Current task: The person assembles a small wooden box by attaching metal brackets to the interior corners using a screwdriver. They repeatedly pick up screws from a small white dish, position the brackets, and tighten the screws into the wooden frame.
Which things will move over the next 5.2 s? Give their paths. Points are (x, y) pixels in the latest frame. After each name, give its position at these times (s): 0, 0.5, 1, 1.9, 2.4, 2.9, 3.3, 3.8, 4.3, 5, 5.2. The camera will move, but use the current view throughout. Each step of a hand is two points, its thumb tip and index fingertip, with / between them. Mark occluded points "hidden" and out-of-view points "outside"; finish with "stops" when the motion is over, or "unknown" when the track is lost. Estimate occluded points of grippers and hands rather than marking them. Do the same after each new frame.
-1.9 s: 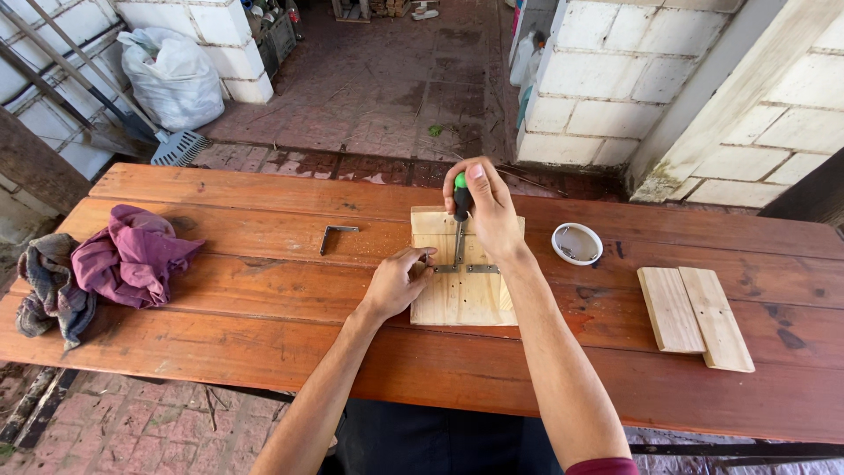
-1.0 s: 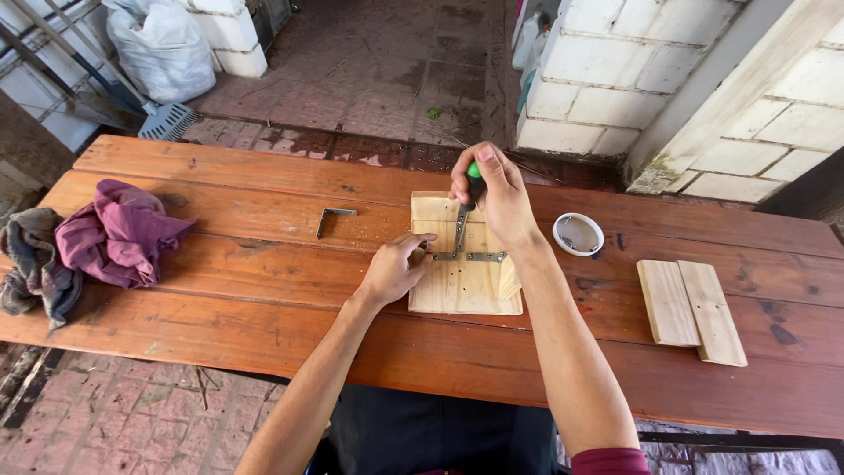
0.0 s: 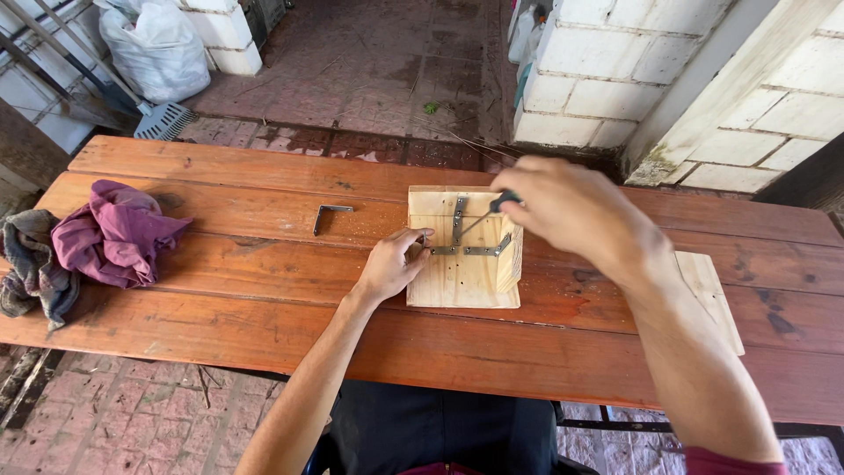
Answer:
screwdriver with black and green handle: (489, 212) (565, 272) (566, 251) (566, 251) (566, 251) (566, 251) (566, 251) (566, 251) (549, 269) (487, 221) (463, 214)
right hand: (502, 212)/(501, 198) (558, 292)/(572, 283) (467, 244)/(471, 239) (496, 251)/(490, 244) (588, 222)/(584, 217) (570, 227)/(569, 222) (498, 265)/(500, 246) (504, 261)/(503, 250) (541, 281)/(556, 267) (499, 209)/(521, 172) (477, 200)/(483, 164)

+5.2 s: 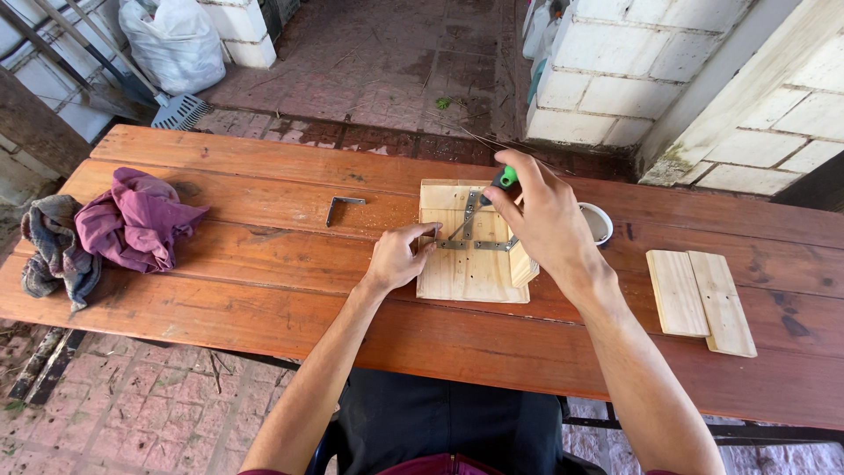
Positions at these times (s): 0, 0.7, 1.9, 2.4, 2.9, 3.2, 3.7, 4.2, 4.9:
screwdriver with black and green handle: (481, 203) (459, 198) (451, 189) (444, 189) (452, 192) (451, 187) (458, 188) stops
right hand: (492, 193)/(499, 157) (462, 161)/(449, 145) (452, 127)/(455, 134) (438, 130)/(443, 137) (455, 127)/(447, 143) (463, 123)/(446, 139) (467, 123)/(462, 135) (467, 123)/(465, 134) (482, 122)/(457, 144)

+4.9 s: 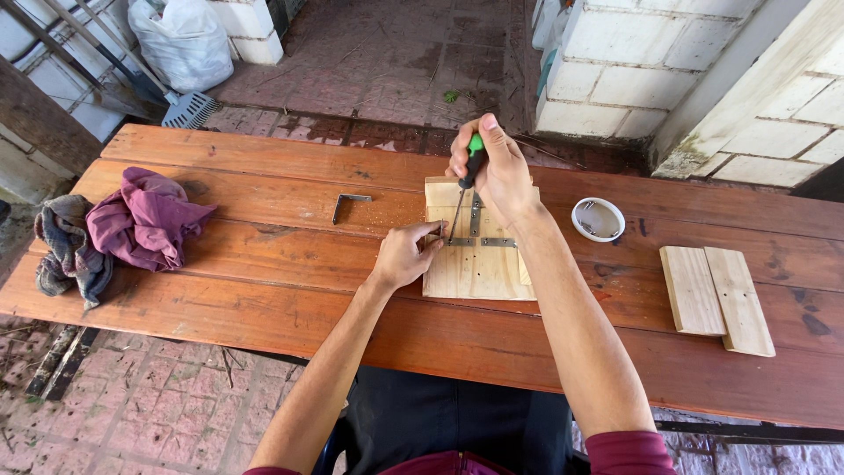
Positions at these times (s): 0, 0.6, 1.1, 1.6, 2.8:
screwdriver with black and green handle: (466, 185) (472, 187) (465, 187) (454, 187) (581, 207)
right hand: (488, 116)/(463, 139) (496, 116)/(474, 143) (487, 118)/(463, 143) (466, 127)/(451, 146) (600, 244)/(611, 215)

